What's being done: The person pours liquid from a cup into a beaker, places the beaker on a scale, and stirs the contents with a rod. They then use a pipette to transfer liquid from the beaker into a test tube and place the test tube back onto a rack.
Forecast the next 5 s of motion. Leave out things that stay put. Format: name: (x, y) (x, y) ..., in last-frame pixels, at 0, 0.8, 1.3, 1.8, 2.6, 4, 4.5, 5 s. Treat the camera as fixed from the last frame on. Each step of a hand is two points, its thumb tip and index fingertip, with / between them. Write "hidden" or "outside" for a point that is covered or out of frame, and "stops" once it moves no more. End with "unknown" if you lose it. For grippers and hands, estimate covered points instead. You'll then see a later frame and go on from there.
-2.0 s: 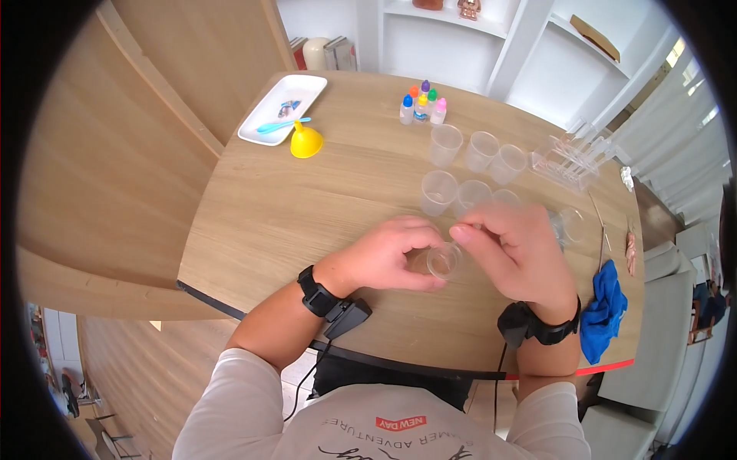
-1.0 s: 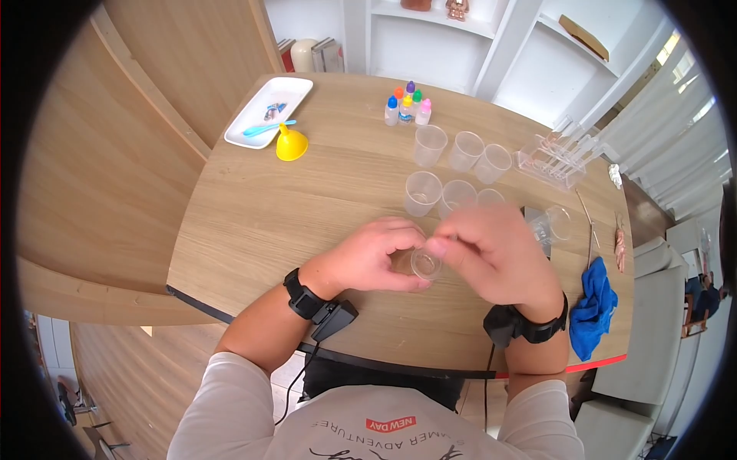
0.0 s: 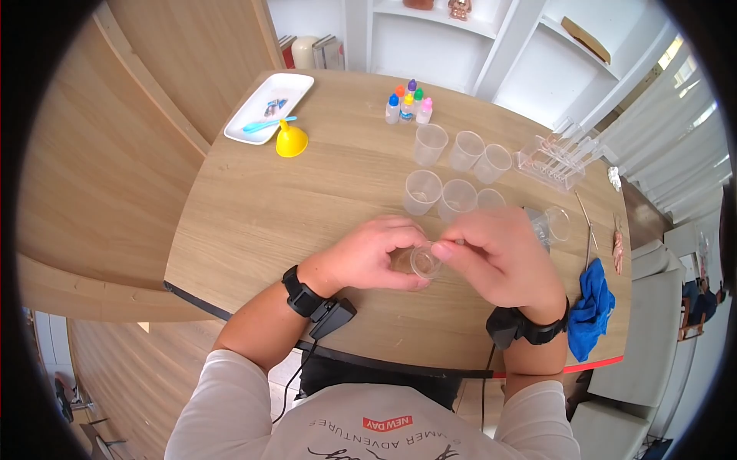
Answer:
right hand: (440, 252)/(446, 252) (442, 245)/(446, 244) (443, 238)/(447, 238) (439, 247)/(446, 244) (438, 244)/(444, 244) (442, 236)/(447, 235) (438, 250)/(444, 249) (435, 252)/(442, 249)

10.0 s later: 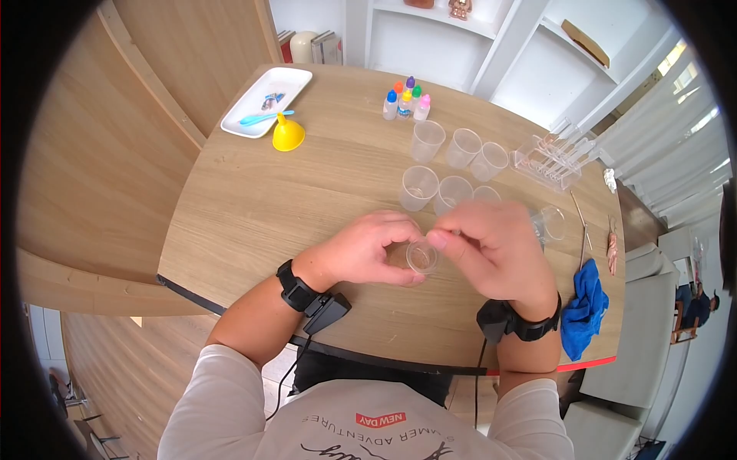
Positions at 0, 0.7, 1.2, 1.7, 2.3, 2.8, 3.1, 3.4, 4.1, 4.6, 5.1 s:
right hand: (440, 237)/(445, 236) (440, 233)/(443, 233) (439, 240)/(440, 239) (436, 247)/(440, 246) (440, 238)/(444, 238) (439, 247)/(441, 246) (440, 242)/(444, 241) (442, 233)/(446, 234) (433, 239)/(433, 236) (429, 247)/(434, 249) (431, 246)/(439, 249)

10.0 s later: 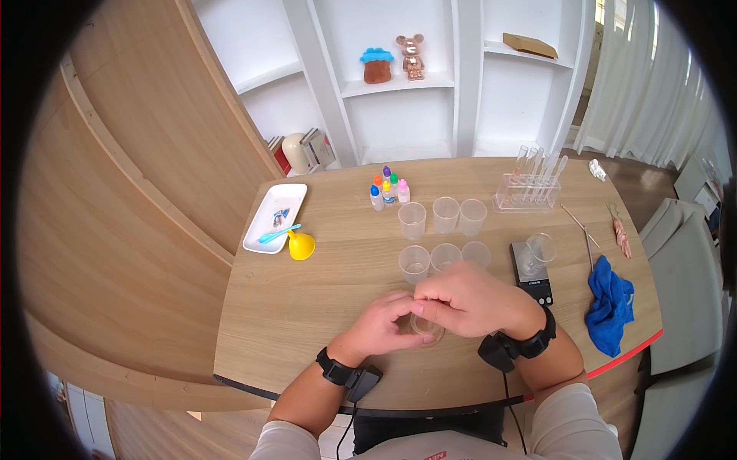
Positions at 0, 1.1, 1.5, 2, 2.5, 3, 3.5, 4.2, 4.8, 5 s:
right hand: (415, 311)/(424, 311) (424, 305)/(428, 306) (423, 302)/(426, 301) (427, 303)/(430, 305) (424, 298)/(427, 301) (426, 305)/(429, 307) (425, 302)/(428, 303) (422, 301)/(427, 304) (425, 305)/(428, 307) (425, 308)/(428, 308)

